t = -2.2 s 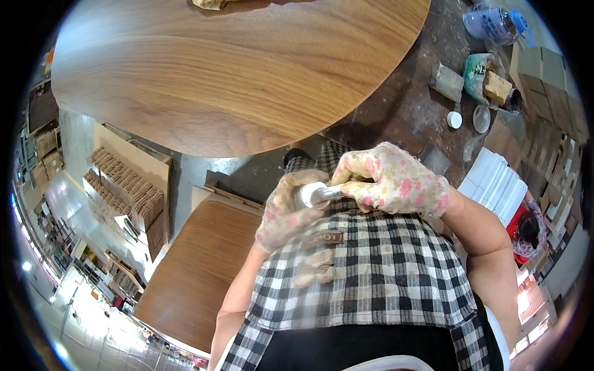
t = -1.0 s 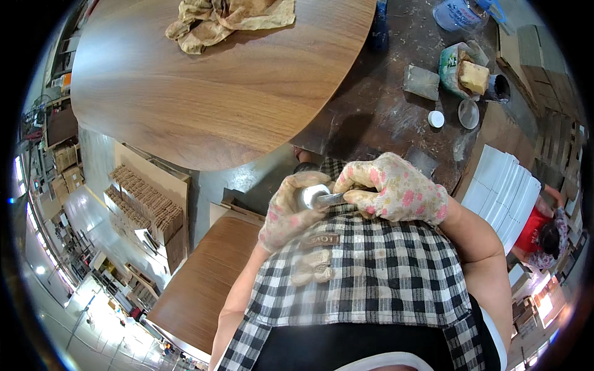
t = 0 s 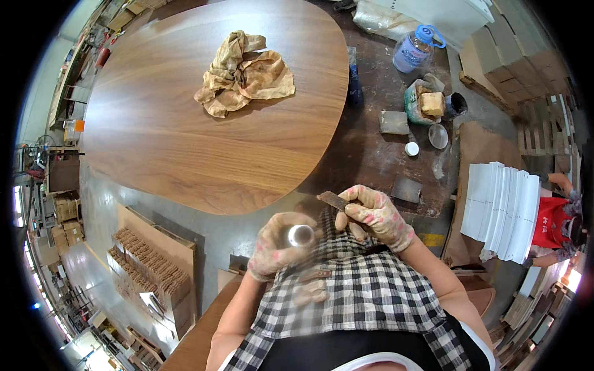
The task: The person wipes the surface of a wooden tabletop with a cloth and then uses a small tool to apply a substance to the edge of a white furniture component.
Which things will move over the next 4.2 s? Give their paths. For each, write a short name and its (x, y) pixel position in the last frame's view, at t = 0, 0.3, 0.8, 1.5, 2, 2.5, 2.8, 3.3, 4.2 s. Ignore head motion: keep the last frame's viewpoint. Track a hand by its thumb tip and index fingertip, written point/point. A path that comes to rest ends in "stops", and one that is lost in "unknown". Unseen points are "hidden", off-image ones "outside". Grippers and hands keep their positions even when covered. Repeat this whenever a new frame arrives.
small white jar of brown filler: (300, 236) (268, 213) (267, 204) stops
thin metal scraper blade: (334, 200) (343, 175) (338, 169) (336, 175) (335, 174) (328, 181) (328, 180) (326, 185) (318, 196)
left hand: (310, 251)/(304, 222) (276, 232)/(263, 195) (282, 215)/(259, 187) stops
right hand: (350, 207)/(336, 201) (357, 189)/(350, 170) (353, 186)/(344, 168) (356, 191)/(343, 173) (356, 195)/(342, 175) (347, 200)/(334, 180) (347, 200)/(334, 181) (346, 206)/(333, 185) (342, 212)/(329, 192)

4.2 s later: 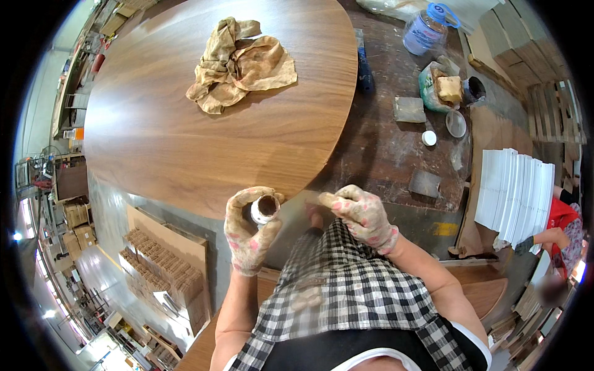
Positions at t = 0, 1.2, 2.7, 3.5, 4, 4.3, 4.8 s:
small white jar of brown filler: (265, 210) (265, 211) (265, 210) (265, 210) (278, 222) (303, 234) (311, 240)
thin metal scraper blade: (314, 198) (333, 170) (332, 167) (321, 187) (340, 168) (336, 164) (329, 179)
left hand: (279, 221)/(256, 191) (280, 224)/(256, 193) (281, 222)/(255, 193) (278, 222)/(256, 194) (297, 239)/(271, 208) (315, 247)/(301, 221) (321, 253)/(311, 228)
right hand: (340, 213)/(325, 194) (354, 191)/(343, 171) (357, 186)/(342, 167) (351, 207)/(332, 187) (362, 191)/(349, 172) (354, 183)/(344, 166) (348, 196)/(338, 181)

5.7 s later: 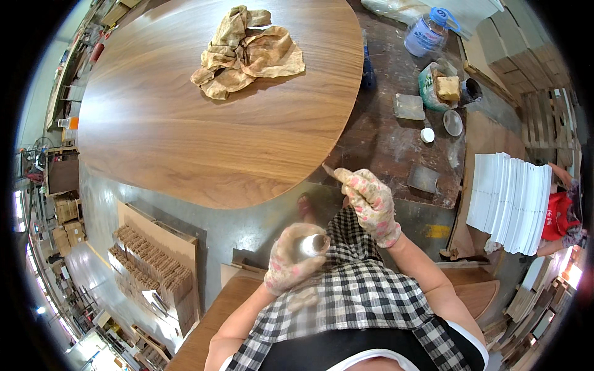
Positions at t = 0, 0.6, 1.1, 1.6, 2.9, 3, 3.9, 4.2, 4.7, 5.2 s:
thin metal scraper blade: (330, 172) (315, 187) (318, 188) (318, 188) (314, 183) (311, 184) (325, 179) (322, 181) (337, 159) (329, 160)
right hand: (348, 189)/(340, 173) (337, 207)/(321, 188) (340, 208)/(325, 189) (334, 197)/(322, 181) (332, 208)/(315, 186) (332, 208)/(315, 187) (342, 202)/(330, 182) (341, 200)/(328, 181) (352, 182)/(345, 161) (347, 183)/(341, 162)

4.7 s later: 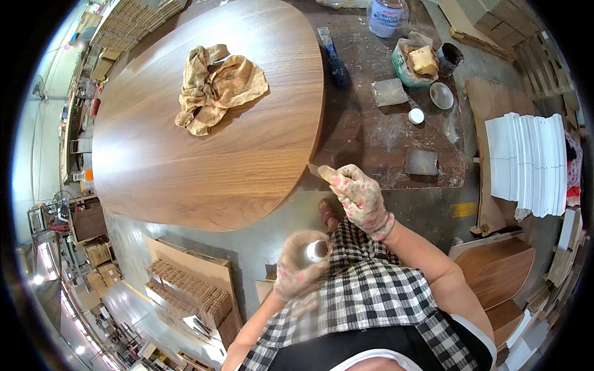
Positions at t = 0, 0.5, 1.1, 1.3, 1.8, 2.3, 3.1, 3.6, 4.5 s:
small white jar of brown filler: (317, 250) (317, 252) (310, 242) (308, 236) (325, 227) (326, 217) (333, 223) (333, 228) (312, 250)
thin metal scraper blade: (316, 171) (309, 172) (323, 199) (332, 193) (339, 155) (322, 146) (318, 151) (317, 173) (280, 214)
left hand: (327, 265)/(316, 237) (329, 266)/(316, 238) (322, 254)/(310, 230) (322, 249)/(310, 223) (339, 238)/(325, 212) (341, 229)/(323, 202) (347, 236)/(329, 207) (349, 242)/(330, 214) (327, 263)/(311, 238)
right hand: (337, 188)/(322, 171) (332, 190)/(320, 172) (345, 215)/(333, 198) (354, 207)/(341, 192) (359, 171)/(348, 154) (350, 158)/(331, 147) (347, 164)/(327, 152) (346, 177)/(323, 168) (307, 222)/(286, 212)

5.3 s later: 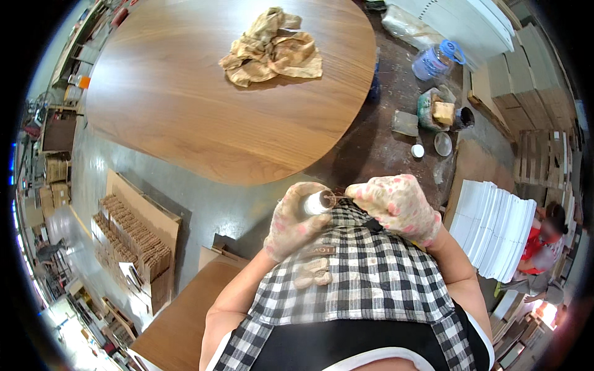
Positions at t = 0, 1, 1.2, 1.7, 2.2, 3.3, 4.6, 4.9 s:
small white jar of brown filler: (318, 202) (377, 173) (381, 166) (394, 167) (402, 174) (393, 155) (414, 96) (414, 96)
thin metal scraper blade: (339, 197) (420, 156) (416, 142) (408, 166) hidden (419, 144) hidden hidden
white jar cap: (418, 150) (418, 150) (415, 155) (411, 164) (407, 173) (391, 152) (419, 93) (419, 93)
stained beige cloth: (272, 50) (272, 50) (272, 50) (272, 50) (272, 50) (272, 50) (272, 50) (284, 58)
left hand: (330, 218)/(322, 190) (375, 189)/(368, 162) (380, 182)/(376, 156) (392, 180)/(382, 159) (399, 181)/(389, 155) (395, 166)/(390, 139) (276, 56)/(255, 26) (268, 64)/(261, 42)
right hand: (365, 202)/(354, 193) (424, 170)/(422, 161) (414, 165)/(419, 150) (410, 180)/(406, 156) (407, 186)/(401, 163) (421, 163)/(421, 147) (383, 156)/(378, 147) (358, 162)/(354, 151)

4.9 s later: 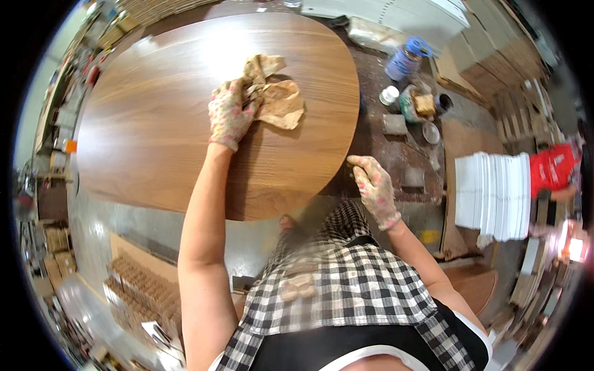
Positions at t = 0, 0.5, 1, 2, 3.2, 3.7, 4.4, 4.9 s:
stained beige cloth: (268, 91) (327, 149) (354, 168) (302, 243) (353, 195) (331, 235) (368, 217) (380, 167)
left hand: (255, 99)/(245, 80) (314, 159)/(312, 133) (269, 140)/(276, 126) (282, 142)/(292, 128) (288, 142)/(296, 129) (288, 140)/(296, 130) (283, 140)/(292, 129) (293, 151)/(295, 132)
right hand: (359, 169)/(352, 160) (357, 165)/(365, 136) (354, 141)/(356, 139) (304, 214)/(309, 213) (350, 173)/(348, 162) (327, 203)/(319, 194) (360, 193)/(354, 181) (379, 153)/(384, 134)

